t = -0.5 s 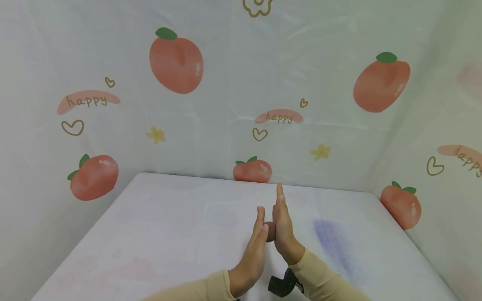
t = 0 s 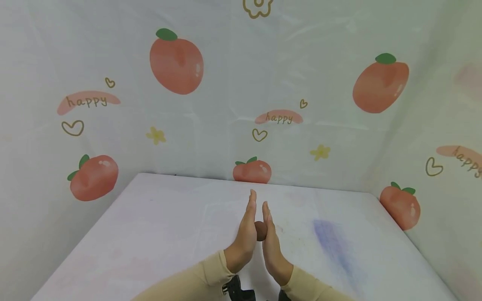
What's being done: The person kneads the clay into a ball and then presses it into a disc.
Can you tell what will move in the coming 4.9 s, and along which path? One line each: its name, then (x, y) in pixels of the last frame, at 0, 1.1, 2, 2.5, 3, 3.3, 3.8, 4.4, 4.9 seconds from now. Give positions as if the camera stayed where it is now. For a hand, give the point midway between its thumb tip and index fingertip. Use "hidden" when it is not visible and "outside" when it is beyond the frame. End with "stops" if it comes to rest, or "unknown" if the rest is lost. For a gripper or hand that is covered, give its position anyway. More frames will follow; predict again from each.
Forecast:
left hand: (251, 196) (258, 211) (247, 197) (258, 210) (259, 215) (256, 208) unknown
right hand: (266, 207) (276, 196) (265, 203) (276, 191) (280, 186) (276, 193) (266, 203) (262, 213) (271, 205)

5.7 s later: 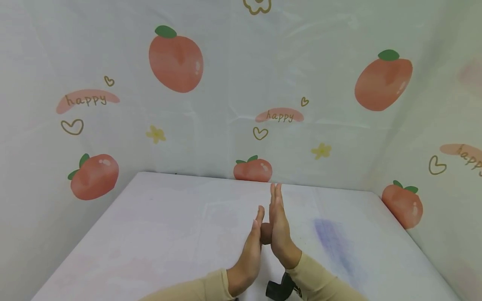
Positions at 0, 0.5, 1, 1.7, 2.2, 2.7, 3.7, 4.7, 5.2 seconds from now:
left hand: (258, 213) (257, 206) (248, 190) (253, 200) (258, 212) (260, 215) (261, 209) (250, 194) (259, 206)
right hand: (278, 189) (277, 193) (265, 206) (272, 201) (281, 190) (281, 189) (284, 196) (267, 216) (277, 198)

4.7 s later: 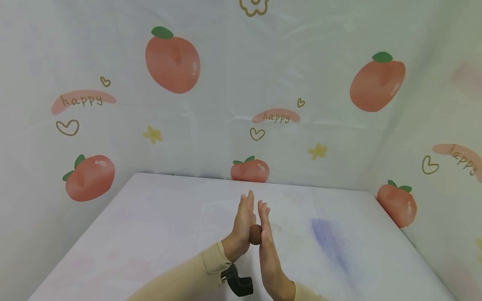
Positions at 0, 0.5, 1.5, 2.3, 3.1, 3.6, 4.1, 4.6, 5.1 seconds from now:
brown clay ball: (255, 234) (263, 235) (257, 234) (267, 233) (257, 237) (264, 235) (260, 233) (262, 236) (265, 236)
left hand: (247, 194) (256, 206) (249, 199) (259, 215) (255, 204) (258, 211) (255, 196) (256, 205) (262, 214)
right hand: (264, 216) (273, 198) (259, 206) (275, 189) (261, 205) (273, 191) (261, 206) (264, 205) (267, 196)

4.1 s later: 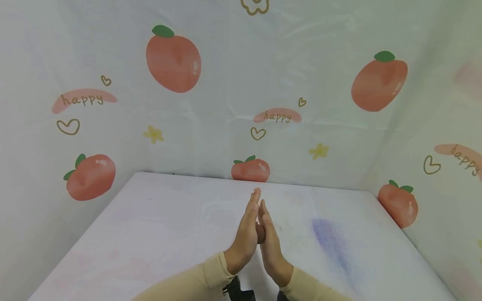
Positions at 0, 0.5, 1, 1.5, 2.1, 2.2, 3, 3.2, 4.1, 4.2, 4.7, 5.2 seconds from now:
left hand: (256, 196) (257, 205) (263, 214) (254, 200) (259, 214) (260, 214) (249, 197) (247, 197) (261, 215) (261, 214) unknown
right hand: (262, 206) (266, 205) (268, 196) (257, 209) (266, 197) (268, 195) (259, 210) (256, 214) (271, 196) (270, 196) (261, 206) (252, 213)

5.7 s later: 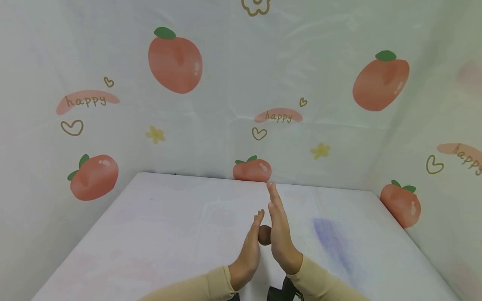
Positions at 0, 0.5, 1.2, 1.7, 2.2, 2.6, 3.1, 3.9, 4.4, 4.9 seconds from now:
brown clay ball: (264, 235) (266, 235) (253, 234) (261, 241) (260, 234) (251, 230) (253, 233) (259, 237) (261, 237) (256, 233)
left hand: (259, 214) (259, 212) (242, 196) (255, 218) (253, 205) (240, 189) (242, 203) (253, 212) (257, 211) (251, 207)
right hand: (269, 193) (272, 196) (254, 211) (264, 199) (264, 199) (252, 211) (254, 203) (262, 201) (261, 204) (265, 203)

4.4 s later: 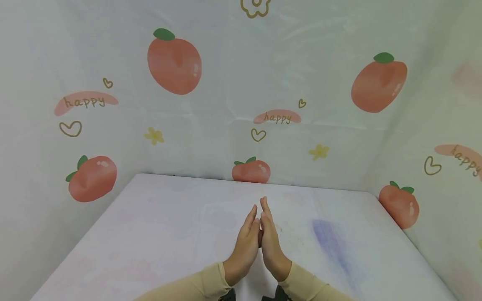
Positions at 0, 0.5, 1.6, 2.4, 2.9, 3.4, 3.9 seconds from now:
left hand: (256, 212) (250, 208) (242, 229) (252, 234) unknown
right hand: (261, 205) (265, 204) (266, 245) (264, 245) (267, 243) (270, 243) (271, 244)

